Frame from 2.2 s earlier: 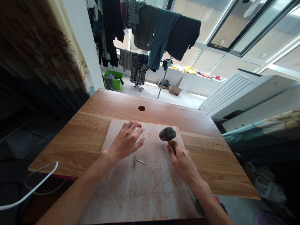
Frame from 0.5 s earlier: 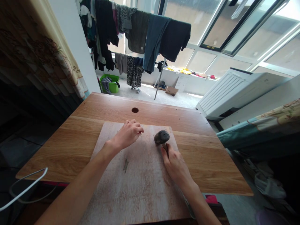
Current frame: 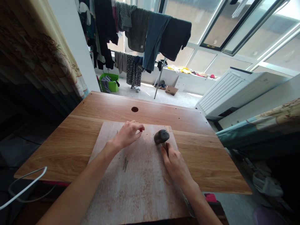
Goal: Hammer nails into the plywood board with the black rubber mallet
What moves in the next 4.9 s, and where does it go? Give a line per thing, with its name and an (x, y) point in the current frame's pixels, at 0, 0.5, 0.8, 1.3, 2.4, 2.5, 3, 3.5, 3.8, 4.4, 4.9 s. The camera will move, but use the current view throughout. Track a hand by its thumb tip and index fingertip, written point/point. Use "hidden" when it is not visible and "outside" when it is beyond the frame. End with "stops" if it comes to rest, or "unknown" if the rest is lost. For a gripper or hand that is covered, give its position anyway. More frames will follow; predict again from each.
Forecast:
black rubber mallet: (162, 139) (156, 134) (150, 127) (149, 127) (167, 140) (168, 141) stops
left hand: (140, 132)/(143, 133) (140, 132)/(144, 125) (139, 133)/(144, 126) (139, 133)/(143, 128) (134, 134)/(132, 133) (129, 144)/(127, 145) (123, 171)/(125, 161) (123, 169)/(125, 163) (123, 169)/(125, 164) (122, 170)/(124, 165) (123, 175)/(126, 164)
right hand: (163, 147)/(160, 148) (157, 143)/(156, 144) (151, 137)/(150, 140) (150, 136)/(149, 139) (168, 149)/(166, 150) stops

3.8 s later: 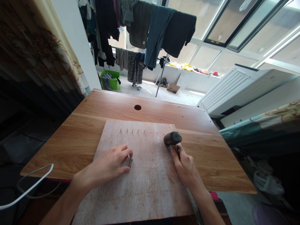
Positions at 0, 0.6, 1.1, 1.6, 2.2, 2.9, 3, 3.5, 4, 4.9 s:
metal nail: (131, 164) (131, 164) (131, 164) (131, 164) (131, 164) (131, 166) (131, 165) (133, 166) (136, 169) (141, 166)
left hand: (127, 167)/(129, 162) (127, 168)/(129, 163) (127, 173)/(131, 163) (126, 176)/(130, 165) (128, 171)/(131, 166) (128, 171)/(130, 167) (129, 171)/(131, 167) (128, 170)/(133, 171) (130, 169)/(136, 169) (134, 171)/(142, 167)

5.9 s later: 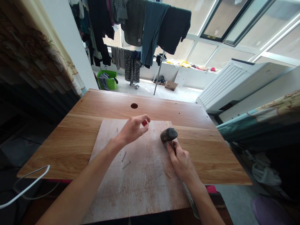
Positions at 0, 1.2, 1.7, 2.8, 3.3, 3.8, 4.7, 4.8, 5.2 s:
black rubber mallet: (169, 137) (169, 137) (168, 135) (156, 124) (154, 126) (168, 133) stops
metal nail: (124, 156) (124, 156) (124, 156) (124, 156) (124, 156) (124, 156) (127, 156) (127, 157) (144, 144)
left hand: (147, 127)/(149, 125) (145, 130)/(148, 132) (145, 129)/(150, 127) (144, 129)/(153, 121) (145, 128)/(154, 117) (146, 130)/(153, 116) (122, 156)/(121, 160) (124, 157)/(124, 160) (143, 145)/(146, 148)
right hand: (170, 145)/(168, 145) (170, 145)/(167, 145) (169, 144)/(166, 144) (156, 134)/(154, 134) (156, 137)/(153, 138) (169, 142)/(167, 139) stops

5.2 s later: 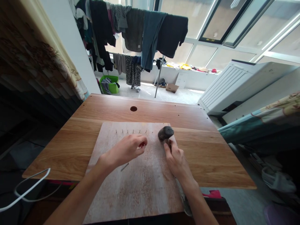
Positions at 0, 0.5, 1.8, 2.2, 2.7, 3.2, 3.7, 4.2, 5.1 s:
black rubber mallet: (166, 135) (166, 135) (165, 129) (164, 127) (160, 130) (169, 131) (177, 145) stops
metal nail: (142, 146) (152, 131) stops
metal nail: (125, 167) (125, 167) (125, 167) (125, 167) (125, 167) (125, 167) (125, 167) (128, 165) (150, 139)
left hand: (141, 147)/(144, 150) (150, 129)/(154, 131) (152, 132)/(154, 133) (151, 132)/(154, 133) (152, 132)/(154, 133) (153, 134)/(155, 126) (119, 166)/(119, 167) (118, 167)/(126, 170) (130, 162)/(137, 166)
right hand: (166, 144)/(165, 141) (167, 144)/(165, 141) (165, 139)/(162, 137) (164, 138)/(161, 137) (162, 140)/(160, 139) (168, 141)/(166, 137) (178, 155)/(177, 152) (180, 162)/(174, 154) (177, 155)/(177, 152)

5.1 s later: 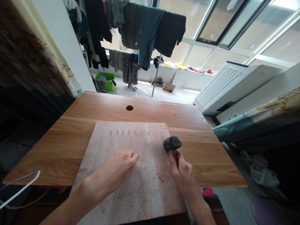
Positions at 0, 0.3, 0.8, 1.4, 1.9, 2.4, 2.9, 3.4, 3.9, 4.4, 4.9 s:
black rubber mallet: (172, 145) (173, 144) (173, 144) (173, 145) (173, 145) (174, 145) (174, 144) (173, 133) (168, 128) (167, 127) (171, 126)
metal nail: (147, 139) (154, 131) (157, 132) (157, 133) hidden hidden hidden hidden hidden hidden hidden
left hand: (125, 164)/(133, 167) (153, 133)/(157, 134) (156, 131)/(159, 132) (154, 131)/(155, 134) (154, 132)/(158, 133) (155, 131)/(159, 130) stops
right hand: (173, 156)/(173, 152) (173, 155)/(172, 152) (173, 154)/(172, 152) (173, 155)/(172, 152) (173, 155)/(172, 152) (173, 155)/(172, 152) (174, 155)/(172, 154) (173, 143)/(173, 150) (166, 138)/(164, 139) (165, 138)/(164, 137) (168, 137)/(166, 137)

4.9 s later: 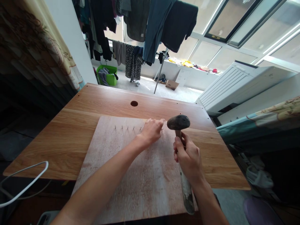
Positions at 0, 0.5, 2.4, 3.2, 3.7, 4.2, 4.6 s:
black rubber mallet: (178, 124) (176, 125) (205, 149) stops
plywood board: (136, 164) (136, 164) (164, 160) (193, 156) (174, 146) (148, 163) (133, 171)
left hand: (159, 129)/(163, 125) (159, 129)/(163, 126) (134, 185)/(141, 167) (171, 194)/(175, 178) (147, 168)/(149, 154) (104, 210)/(112, 192) unknown
right hand: (175, 136)/(172, 135) (173, 138)/(170, 134) (206, 172)/(205, 164) (239, 174)/(240, 170) (218, 180)/(219, 172) (201, 191)/(202, 181) (190, 182)/(190, 178)

